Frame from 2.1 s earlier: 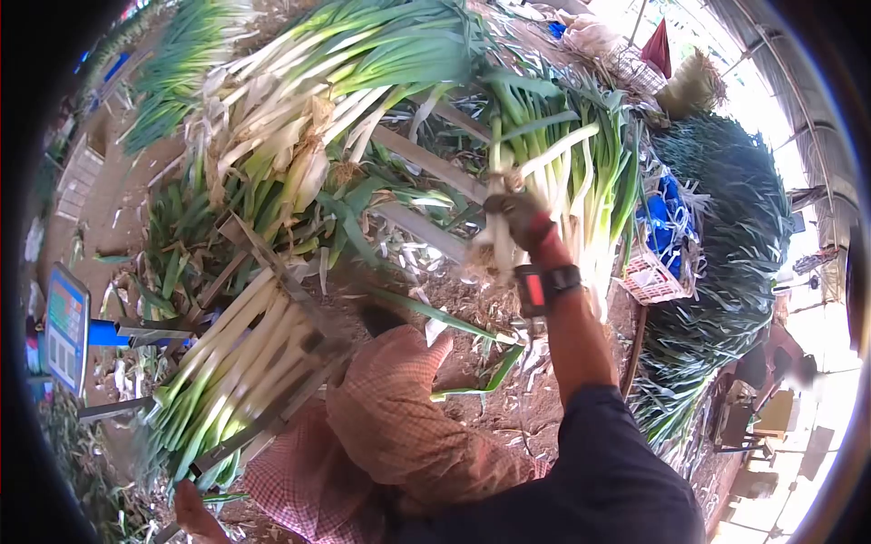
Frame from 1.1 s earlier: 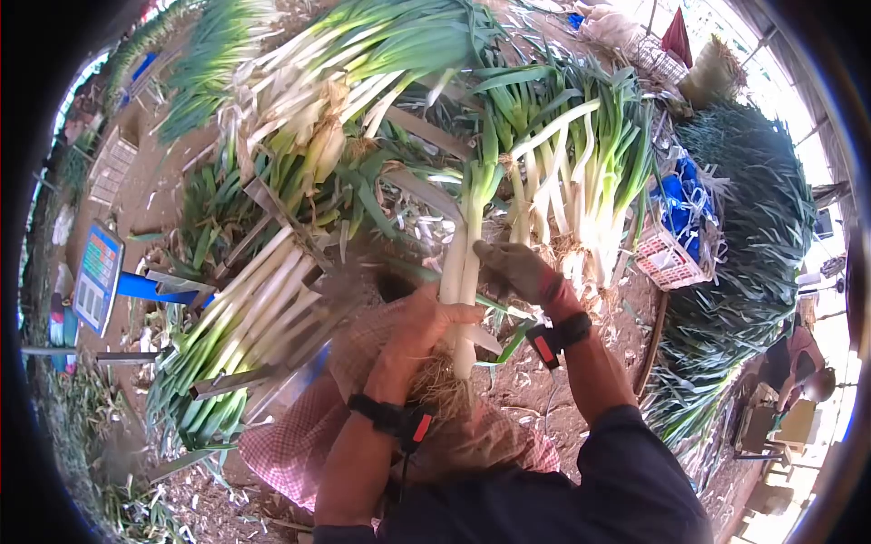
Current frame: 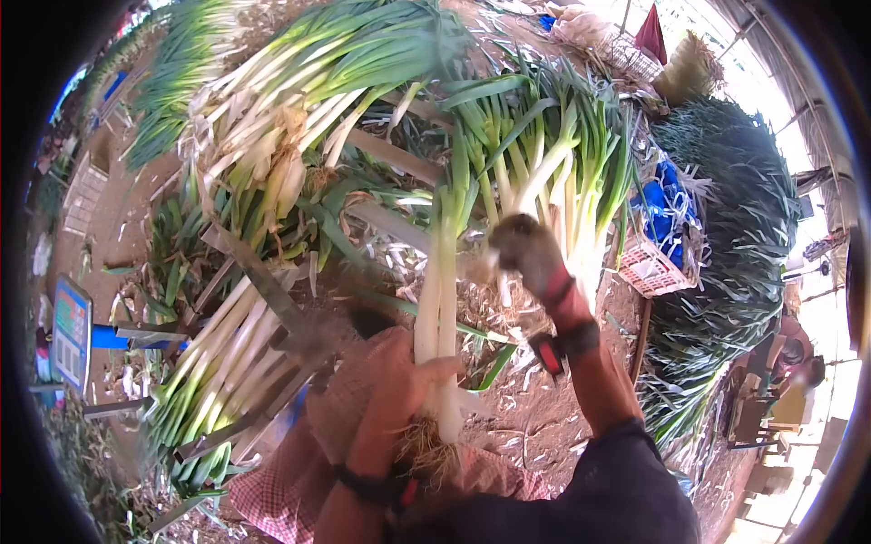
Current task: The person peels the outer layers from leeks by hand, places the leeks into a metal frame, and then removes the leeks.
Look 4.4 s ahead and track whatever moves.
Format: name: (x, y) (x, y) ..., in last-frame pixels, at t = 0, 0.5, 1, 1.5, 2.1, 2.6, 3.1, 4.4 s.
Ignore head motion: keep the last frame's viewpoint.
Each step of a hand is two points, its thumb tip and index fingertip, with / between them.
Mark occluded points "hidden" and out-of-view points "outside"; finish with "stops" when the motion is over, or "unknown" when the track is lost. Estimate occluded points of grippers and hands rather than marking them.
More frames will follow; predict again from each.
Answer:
small bunch of leeks: (446, 252) (462, 294) (487, 321) (445, 411) (128, 436) (212, 409) (227, 395) (234, 388)
left hand: (451, 362)/(447, 340) (497, 386)/(489, 372) (528, 429)/(511, 418) (390, 357)/(409, 329) unknown
right hand: (495, 247)/(491, 236) (488, 464)/(474, 447) (497, 369)/(481, 375) outside/(509, 515) (184, 400)/(158, 364) (233, 386)/(224, 371) (277, 371)/(281, 367) (290, 349)/(274, 334)

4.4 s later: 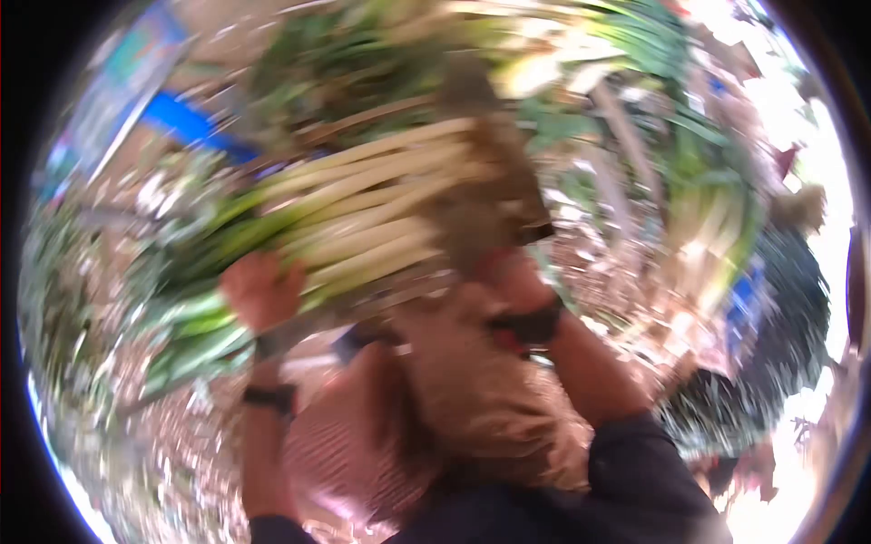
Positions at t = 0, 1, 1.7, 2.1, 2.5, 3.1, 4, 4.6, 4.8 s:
small bunch of leeks: (333, 258) (329, 238) stops
bunch of leafy leeks: hidden (704, 222) (703, 224) (747, 264) (691, 337) (676, 319) (681, 330) (732, 377) (763, 476)
left hand: (289, 261)/(276, 259) (195, 395)/(200, 380) (353, 404)/(348, 389) (559, 376)/(559, 347) (697, 351)/(680, 348) (672, 347)/(665, 344) (667, 346)/(662, 338) (761, 374)/(768, 321) unknown
right hand: (456, 249)/(448, 221) (696, 243)/(697, 251) (675, 255)/(703, 251) (735, 292)/(728, 277) (695, 398)/(668, 388) (657, 390)/(651, 373) (659, 412)/(651, 389) (673, 488)/(721, 435) (709, 427)/(765, 386)

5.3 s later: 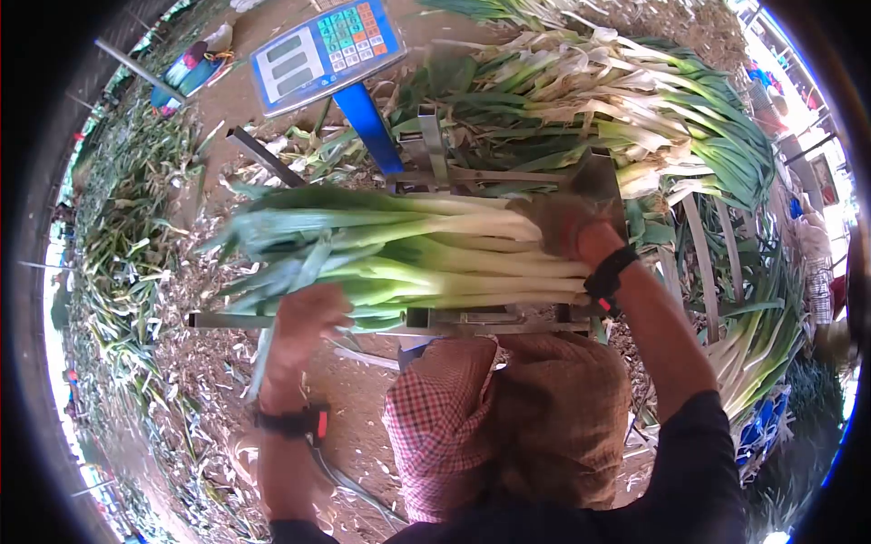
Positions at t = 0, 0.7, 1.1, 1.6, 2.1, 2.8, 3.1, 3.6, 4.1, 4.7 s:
bunch of leafy leeks: (408, 222) (432, 224) (435, 223) (436, 229) (444, 227) (451, 229) stops
bunch of long leeks: (748, 396) (748, 396) (748, 396) (748, 396) (748, 396) (748, 396) (748, 346) (754, 350) (789, 376) (724, 446)
left hand: (332, 285)/(336, 280) (406, 229)/(394, 216) (412, 205)/(412, 176) (417, 232)/(396, 220) (412, 224)/(401, 221) (387, 204)/(389, 193) (297, 256)/(295, 242) (304, 334)/(301, 323) (370, 333)/(362, 307) (720, 408)/(716, 418)
right hand: (544, 231)/(514, 203) (543, 271)/(539, 248) (525, 226)/(524, 211) (544, 240)/(550, 219) (544, 222)/(541, 212) (723, 328)/(723, 323) (731, 370)/(735, 374) (710, 352)/(735, 360) (776, 370)/(773, 358) (696, 517)/(676, 489)

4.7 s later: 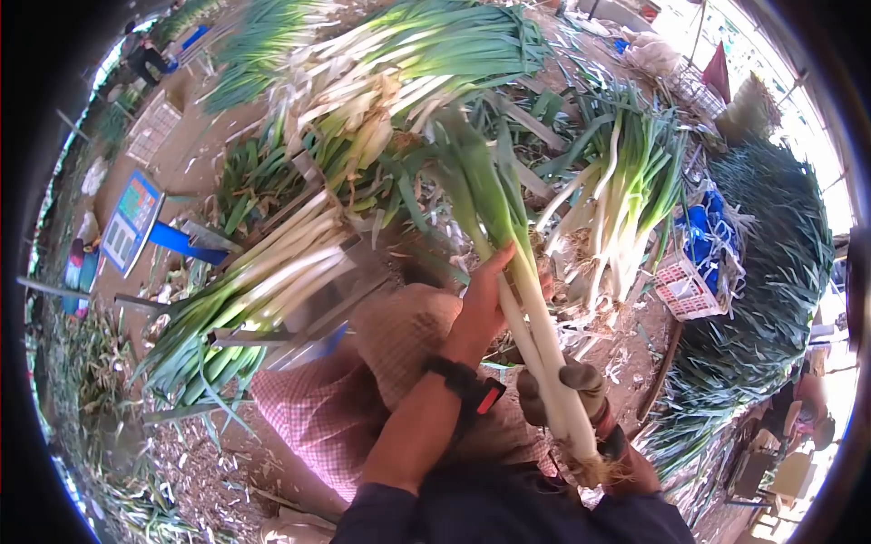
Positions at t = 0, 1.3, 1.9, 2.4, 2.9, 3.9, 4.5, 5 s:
bunch of long leeks: (514, 272) (220, 268) (243, 266) (246, 275) (248, 265) stops
leek bunch with a curved stalk: (610, 184) (610, 184) (610, 184) (610, 184) (610, 184) (631, 200) (624, 195) (613, 203)
left hand: (512, 243)/(533, 255) (173, 316)/(179, 316) (218, 262)/(218, 279) (220, 276)/(217, 280) (196, 283)/(195, 277) (199, 367)/(195, 362) (208, 364)/(204, 357) (401, 262)/(398, 249)
right hand: (571, 368)/(517, 352) (298, 218)/(290, 211) (299, 221)/(296, 215) (310, 222)/(311, 220) (524, 172)/(532, 176) (625, 237)/(627, 243) (611, 226)/(620, 235) (603, 237)/(597, 229)

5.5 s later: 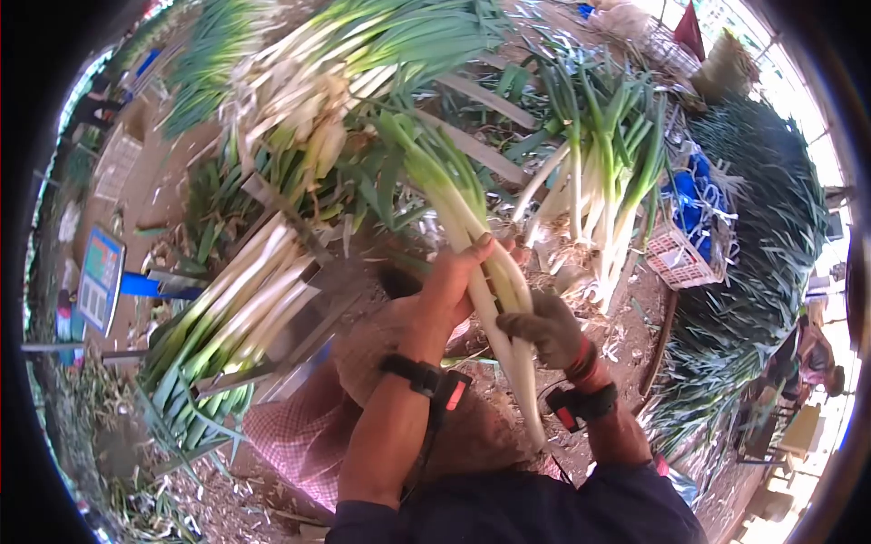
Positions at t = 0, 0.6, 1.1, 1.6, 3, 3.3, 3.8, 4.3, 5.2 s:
leek bunch with a curved stalk: (470, 238) (452, 262) (458, 252) (100, 395) (207, 314) (182, 337) (194, 345) (180, 368) (174, 365)
left hand: (491, 242)/(493, 239) (468, 253)/(468, 252) (410, 212)/(441, 192) unknown
right hand: (510, 315)/(497, 315) (494, 360)/(496, 351) (518, 457)/(534, 404) (238, 309)/(211, 274) (534, 219)/(529, 189) (226, 294)/(213, 272) (238, 284)/(241, 278) (238, 314)/(224, 291) (235, 314)/(222, 293)

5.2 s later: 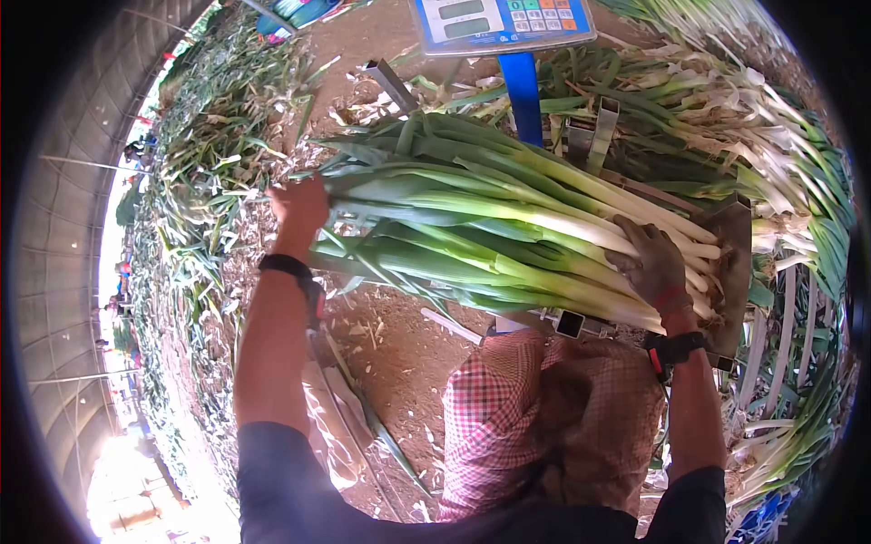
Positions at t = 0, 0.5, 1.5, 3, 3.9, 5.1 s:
leek bunch with a curved stalk: (514, 214) (515, 214) (526, 230) (570, 226) stops
left hand: (318, 202)/(314, 180) (271, 212)/(271, 202) (538, 203)/(528, 209) (557, 199)/(559, 184) (543, 197)/(533, 177) (483, 348)/(505, 318)
right hand: (613, 256)/(620, 220) (612, 258)/(622, 220) (626, 273)/(629, 239) (644, 227)/(649, 220) (731, 306)/(738, 293) (788, 444)/(788, 431)

